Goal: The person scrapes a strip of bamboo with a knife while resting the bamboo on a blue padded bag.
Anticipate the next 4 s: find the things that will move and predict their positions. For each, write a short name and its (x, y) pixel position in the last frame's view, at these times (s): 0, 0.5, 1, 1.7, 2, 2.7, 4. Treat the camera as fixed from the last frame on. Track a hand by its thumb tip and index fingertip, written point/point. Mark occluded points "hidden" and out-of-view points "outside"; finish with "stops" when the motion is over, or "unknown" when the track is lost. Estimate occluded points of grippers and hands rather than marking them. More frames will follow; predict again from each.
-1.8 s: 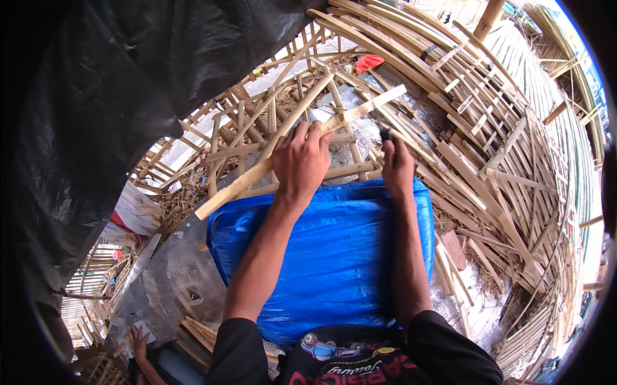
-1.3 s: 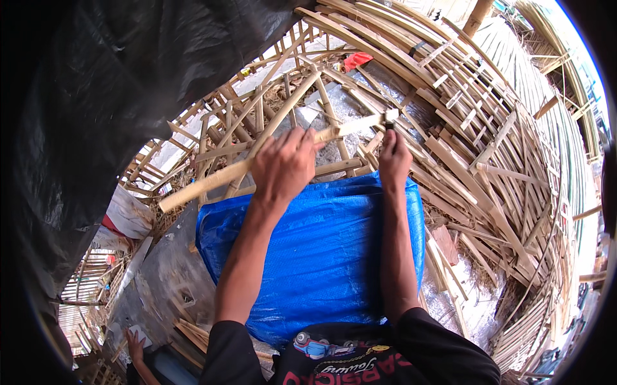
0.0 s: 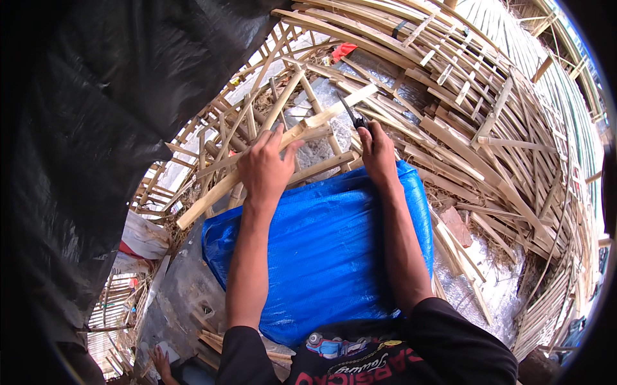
flat bamboo strip: (287, 137) (296, 139) (295, 144) (292, 151) (294, 149) (288, 148) (296, 143)
black multitool knife with hammer head: (360, 123) (338, 136) (346, 132) (343, 134) (350, 128) (340, 137) (345, 133)
left hand: (298, 140)/(282, 129) (306, 141)/(293, 137) (312, 142)/(302, 131) (309, 141)/(304, 131) (314, 140)/(308, 130) (306, 142)/(302, 132) (303, 145)/(307, 127)
right hand: (361, 128)/(365, 127) (336, 140)/(349, 149) (345, 133)/(357, 143) (342, 134)/(355, 145) (347, 130)/(360, 141) (342, 137)/(351, 145) (342, 136)/(357, 145)

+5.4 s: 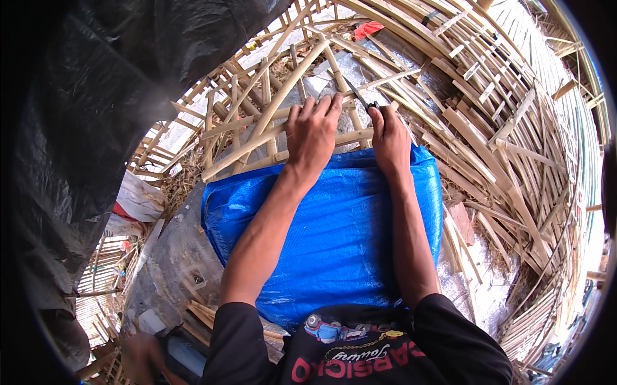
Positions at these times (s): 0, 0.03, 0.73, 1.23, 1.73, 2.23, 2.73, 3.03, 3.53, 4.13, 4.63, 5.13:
flat bamboo strip: (312, 113) (312, 114) (314, 111) (315, 113) (325, 112) (324, 111) (322, 111) (322, 114) (330, 112) stops
black multitool knife with hammer head: (372, 107) (372, 106) (368, 112) (372, 109) (378, 108) (392, 103) (366, 111) (369, 111) (369, 110) (363, 113) (371, 109) (382, 108)
left hand: (329, 113)/(339, 96) (327, 114)/(339, 97) (319, 111)/(332, 96) (327, 113)/(337, 91) (338, 116)/(342, 93) (329, 118)/(337, 98) (333, 112)/(327, 101) (335, 110)/(331, 107) (343, 112)/(338, 104) (341, 112)/(336, 105) (346, 111)/(339, 104) (337, 113)/(333, 107)
right hand: (370, 111)/(379, 119) (369, 111)/(378, 119) (369, 114)/(375, 123) (368, 112)/(378, 120) (370, 112)/(384, 117) (391, 106)/(390, 112) (360, 116)/(374, 122) (361, 115)/(376, 124) (360, 114)/(376, 123) (356, 114)/(372, 123) (362, 111)/(377, 121) (373, 107)/(381, 118)

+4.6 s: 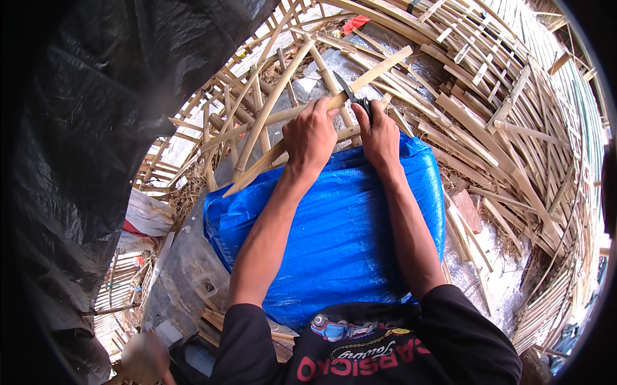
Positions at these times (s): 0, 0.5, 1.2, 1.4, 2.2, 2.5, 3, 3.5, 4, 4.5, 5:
flat bamboo strip: (322, 110) (319, 111) (321, 111) (321, 110) (328, 108) (328, 108) (308, 114) (308, 105) (306, 99) (304, 98) (298, 96)
black multitool knife with hammer head: (362, 105) (372, 102) (359, 108) (358, 109) (367, 105) (374, 105) (433, 92) (421, 93) (416, 107) (376, 112) (403, 111)
left hand: (335, 109)/(328, 103) (327, 113)/(322, 107) (329, 112)/(324, 106) (328, 110)/(324, 105) (331, 110)/(330, 96) (331, 110)/(339, 91) (309, 116)/(315, 102) (313, 107)/(324, 94) (306, 104)/(319, 89) (303, 105)/(317, 90) (293, 101)/(306, 88)
right hand: (352, 108)/(370, 115) (363, 103)/(373, 112) (351, 110)/(368, 121) (352, 110)/(369, 118) (356, 108)/(375, 116) (364, 104)/(377, 113) (430, 88)/(425, 102) (438, 72)/(413, 85) (432, 83)/(410, 99) (388, 87)/(366, 111) (416, 87)/(397, 103)

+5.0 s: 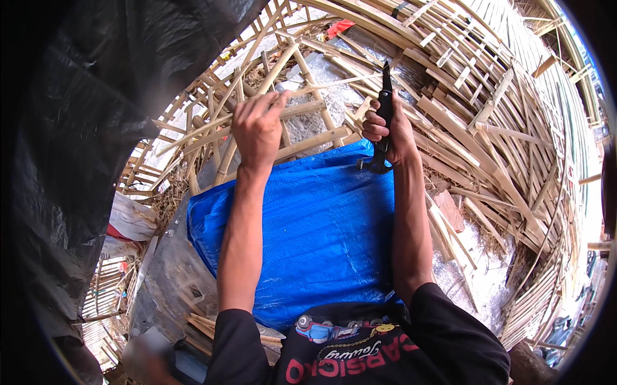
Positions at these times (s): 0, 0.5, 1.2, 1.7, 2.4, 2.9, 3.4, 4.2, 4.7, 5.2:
flat bamboo strip: (280, 98) (282, 97) (279, 100) (286, 99) (285, 101) (279, 104) (292, 104) (292, 109) (289, 114) (281, 105)
black multitool knife with hammer head: (384, 114) (397, 112) (369, 115) (368, 116) (361, 119) (374, 113) (346, 103) (431, 91) (414, 102) (418, 106)
left hand: (275, 103)/(288, 91) (278, 102)/(292, 89) (278, 106)/(292, 92) (283, 103)/(297, 91) (285, 103)/(297, 95) (286, 111)/(279, 97) (297, 107)/(283, 103) (288, 112)/(281, 105) (287, 116)/(277, 109) (290, 108)/(259, 122)
right hand: (397, 90)/(377, 105) (412, 91)/(391, 103) (383, 92)/(363, 111) (381, 94)/(361, 111) (368, 96)/(356, 110) (381, 95)/(367, 102) (337, 110)/(345, 115) (423, 90)/(416, 94) (405, 101)/(409, 107) (422, 96)/(407, 106)

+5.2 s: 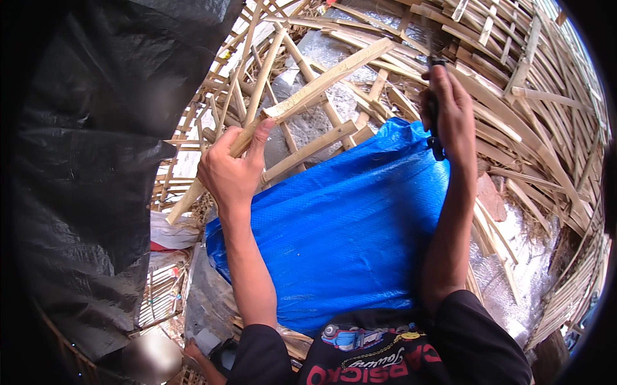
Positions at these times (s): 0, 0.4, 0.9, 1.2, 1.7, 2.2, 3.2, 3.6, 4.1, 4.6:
flat bamboo strip: (264, 119) (263, 121) (271, 120) (265, 121) (272, 121) (270, 121) (281, 114) (280, 114) (279, 119) (281, 119)
black multitool knife with hammer head: (436, 82) (402, 97) (385, 103) (391, 99) (375, 106) (353, 121) (345, 121) (335, 132) (385, 99) (356, 114)
left hand: (272, 123)/(248, 142) (267, 124)/(246, 146) (277, 123)/(255, 147) (272, 125)/(249, 152) (282, 122)/(257, 155) (282, 121)/(258, 156) (282, 118)/(266, 138) (287, 118)/(271, 139) (280, 124)/(266, 143) (281, 123)/(272, 155)
right hand: (438, 69)/(421, 83) (420, 70)/(387, 94) (400, 79)/(374, 112) (410, 71)/(377, 99) (391, 79)/(362, 111) (360, 94)/(342, 131) (351, 97)/(336, 129) (338, 107)/(328, 140) (401, 73)/(372, 96) (367, 85)/(347, 118)

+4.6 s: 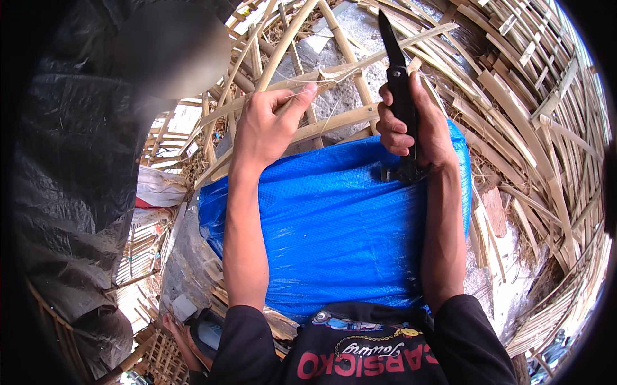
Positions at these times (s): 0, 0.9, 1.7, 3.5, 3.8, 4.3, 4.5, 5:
flat bamboo strip: (313, 83) (316, 83) (197, 1) (315, 29) (308, 39) (320, 27) (315, 16) (299, 28)
black multitool knife with hammer head: (402, 98) (394, 100) (415, 126) (297, 105) (289, 109) (291, 112) (293, 98) (291, 117)
left hand: (314, 87)/(294, 121) (323, 86)/(308, 114) (236, 27)/(246, 9) (320, 60)/(328, 55) (319, 60)/(328, 65) (327, 60)/(329, 46) (329, 61)/(321, 35) (316, 57)/(319, 42)
right hand: (421, 71)/(391, 100) (412, 75)/(380, 103) (442, 123)/(388, 88) (278, 36)/(235, 77) (271, 57)/(249, 86) (297, 49)/(258, 78) (292, 53)/(251, 71) (281, 45)/(265, 84)

